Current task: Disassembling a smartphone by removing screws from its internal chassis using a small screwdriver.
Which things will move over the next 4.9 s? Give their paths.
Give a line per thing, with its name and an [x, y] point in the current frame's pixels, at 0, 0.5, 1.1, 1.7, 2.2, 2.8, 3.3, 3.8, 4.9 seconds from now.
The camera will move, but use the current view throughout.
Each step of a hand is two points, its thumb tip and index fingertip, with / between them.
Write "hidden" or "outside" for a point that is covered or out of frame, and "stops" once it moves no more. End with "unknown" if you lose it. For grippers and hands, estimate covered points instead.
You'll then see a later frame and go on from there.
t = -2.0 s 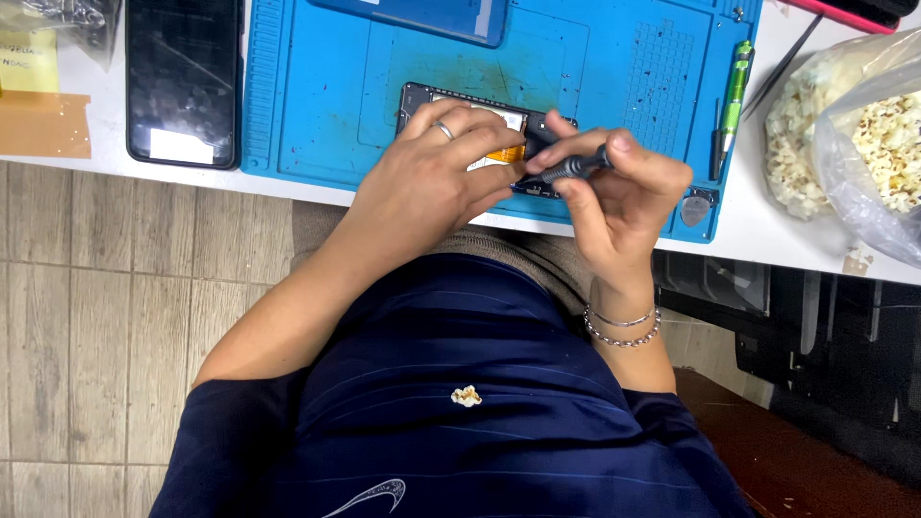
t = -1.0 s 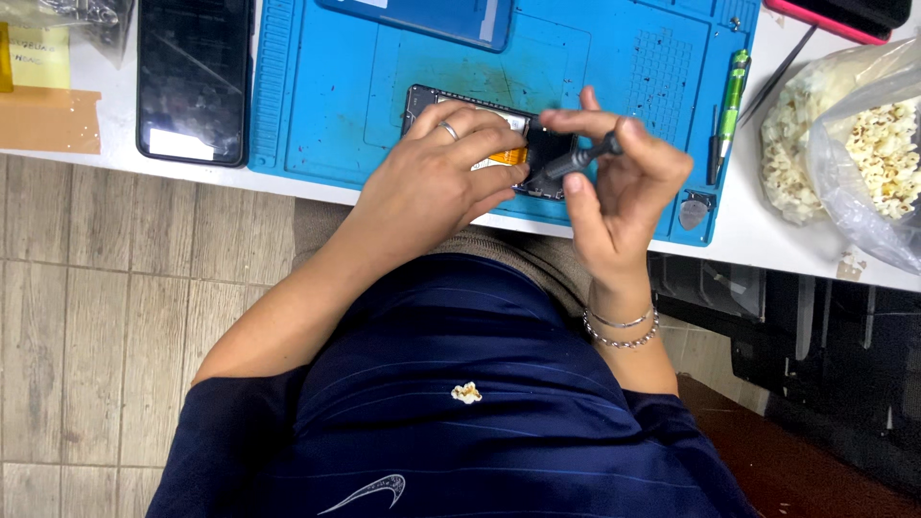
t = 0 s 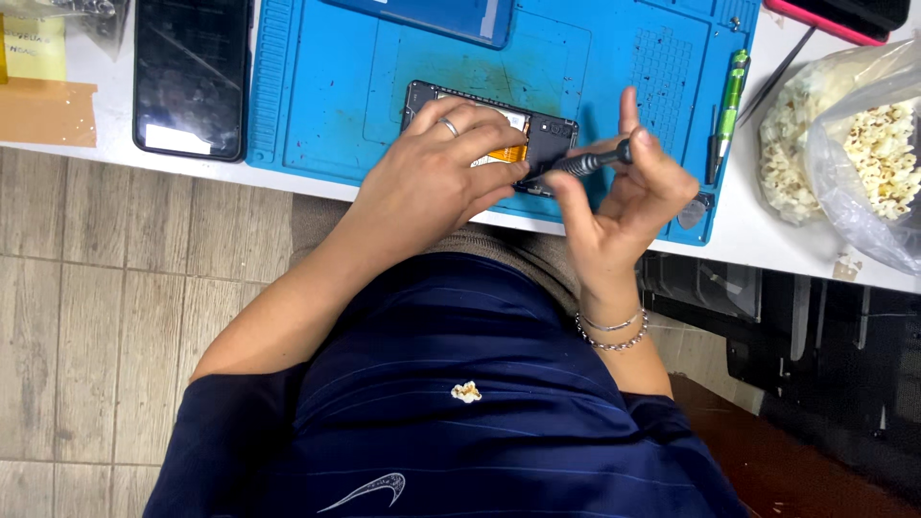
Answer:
gray precision screwdriver: [583, 164] [573, 164] [589, 161] [591, 158] [604, 157] [654, 161] [661, 143] [623, 120] [579, 130]
right hand: [551, 173]/[638, 145] [573, 175]/[628, 132] [551, 172]/[642, 134] [560, 172]/[651, 130] [575, 170]/[667, 130] [619, 169]/[722, 136] [630, 149]/[740, 114] [588, 131]/[682, 81] [561, 152]/[612, 100]

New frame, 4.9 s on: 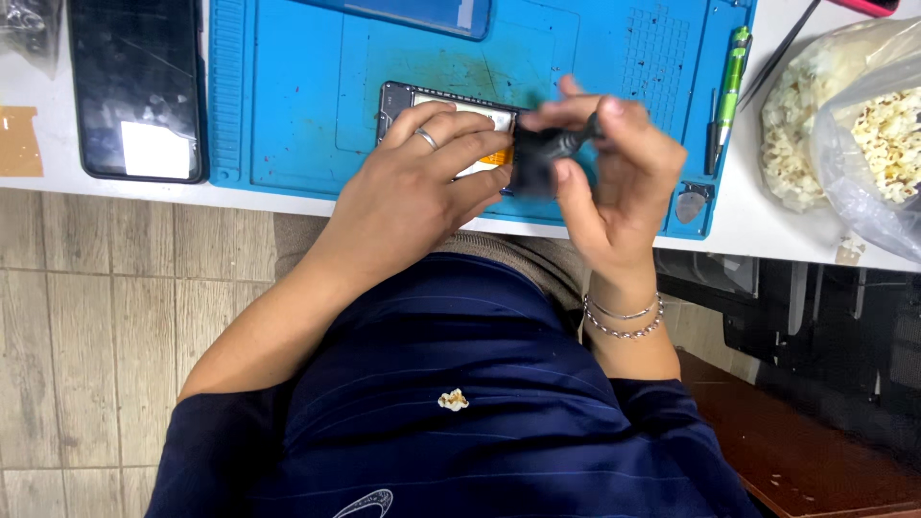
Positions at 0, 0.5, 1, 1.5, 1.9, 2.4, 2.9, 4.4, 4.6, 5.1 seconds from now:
gray precision screwdriver: [567, 142] [566, 144] [582, 146] [579, 145] [571, 149] [566, 147] [565, 145] [566, 134] [574, 135] [595, 130]
right hand: [549, 163]/[603, 112] [566, 154]/[607, 109] [551, 158]/[653, 107] [575, 158]/[628, 111] [569, 165]/[617, 118] [539, 165]/[599, 123] [555, 151]/[620, 118] [535, 165]/[624, 86] [552, 161]/[612, 113] [570, 143]/[657, 85]

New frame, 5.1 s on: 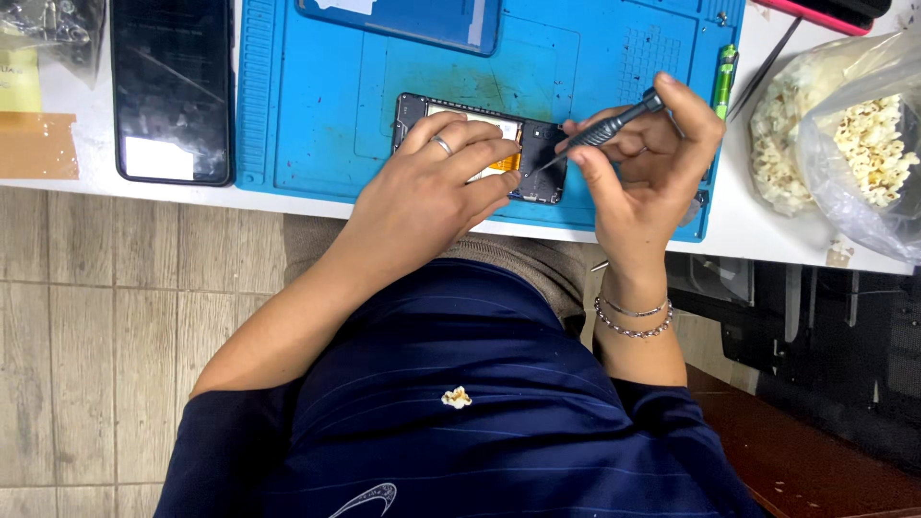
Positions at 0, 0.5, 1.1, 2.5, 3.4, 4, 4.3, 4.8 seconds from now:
gray precision screwdriver: [600, 131] [685, 128] [694, 137] [705, 145] [703, 145] stops
left hand: [506, 191]/[514, 178] [525, 149]/[526, 129] [541, 67]/[540, 72] [529, 57]/[531, 59] [541, 61]/[527, 71] [526, 177]/[533, 180] stops
right hand: [577, 144]/[656, 89] [667, 128]/[775, 96] [668, 140]/[778, 104] [677, 148]/[787, 113] [675, 147]/[784, 112] stops

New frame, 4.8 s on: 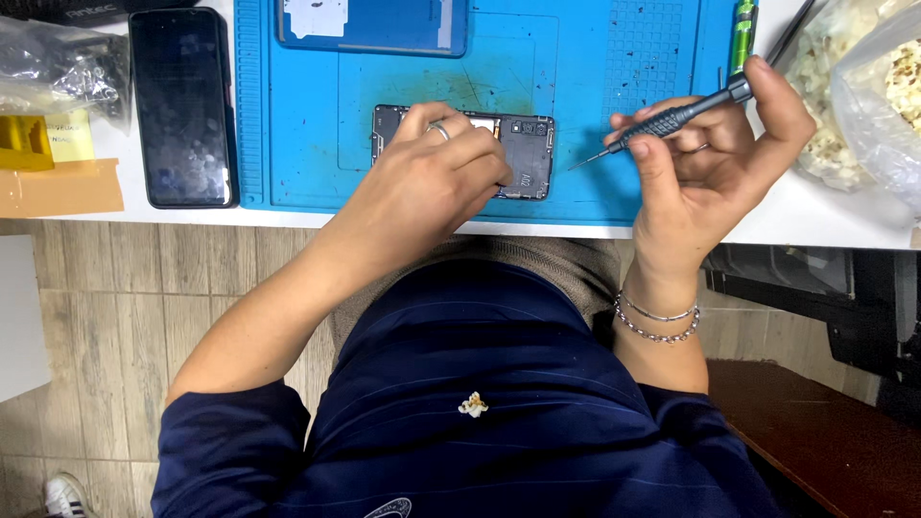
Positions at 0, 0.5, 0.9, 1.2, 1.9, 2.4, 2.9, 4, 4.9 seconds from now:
gray precision screwdriver: [663, 124] [662, 123] [658, 121] [656, 120] [651, 120] [653, 121] [655, 120] [548, 139] [507, 169]
left hand: [495, 170]/[495, 183] [501, 184]/[493, 186] [485, 193]/[502, 186] [489, 196]/[500, 188] [488, 194]/[501, 183] [489, 198]/[497, 191] [490, 198]/[501, 188] [479, 198]/[484, 190] [481, 197]/[486, 187]
right hand: [638, 129]/[753, 76] [640, 128]/[754, 74] [634, 129]/[747, 73] [632, 125]/[743, 72] [626, 126]/[738, 71] [626, 127]/[736, 73] [630, 122]/[740, 71] [527, 155]/[594, 92] [518, 179]/[527, 137]

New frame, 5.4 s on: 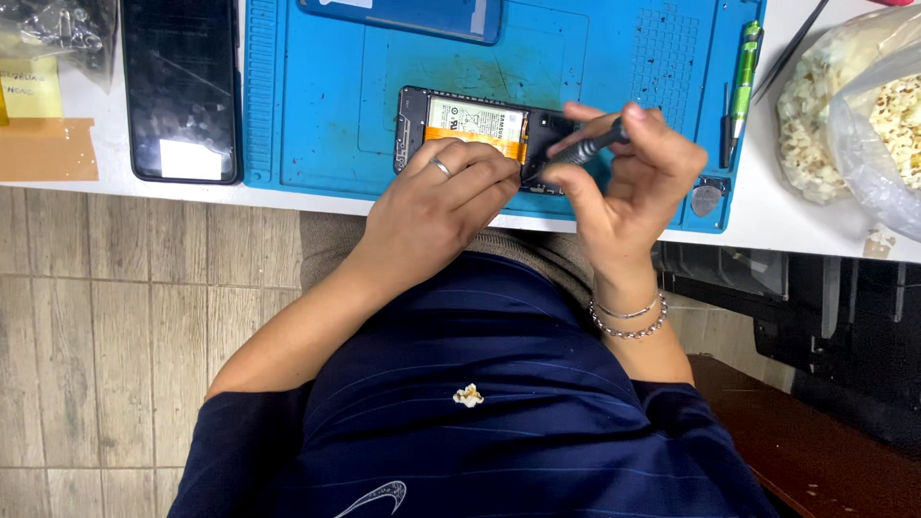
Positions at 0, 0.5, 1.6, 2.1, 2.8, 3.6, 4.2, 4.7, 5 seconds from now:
gray precision screwdriver: [578, 151] [571, 159] [576, 153] [576, 160] [576, 166] [578, 160] [569, 164] [590, 148] [640, 137]
right hand: [552, 164]/[621, 127] [578, 171]/[623, 124] [583, 165]/[637, 122] [559, 176]/[617, 146] [563, 181]/[617, 151] [543, 173]/[628, 133] [552, 178]/[609, 133] [555, 162]/[650, 106] [606, 142]/[712, 104]

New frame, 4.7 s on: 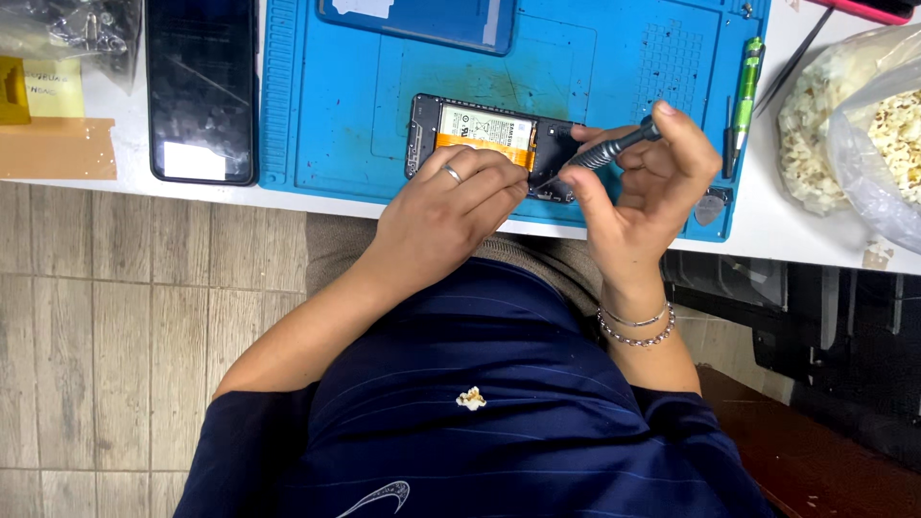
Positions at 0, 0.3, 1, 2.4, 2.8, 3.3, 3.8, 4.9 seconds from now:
gray precision screwdriver: [597, 155] [647, 146] [718, 149] [715, 151] [714, 151] [695, 130] [619, 59] [615, 60]
left hand: [519, 197]/[520, 190] [525, 195]/[522, 189] [561, 79]/[550, 91] [541, 120]/[546, 120] [542, 128]/[544, 124] [529, 126]/[532, 124] [505, 202]/[513, 137] [509, 193]/[512, 137]
right hand: [563, 169]/[657, 115] [613, 150]/[717, 115] [690, 151]/[802, 114] [688, 155]/[797, 117] [685, 155]/[795, 117] [667, 135]/[777, 92] [591, 69]/[684, 1] [589, 72]/[678, 4]

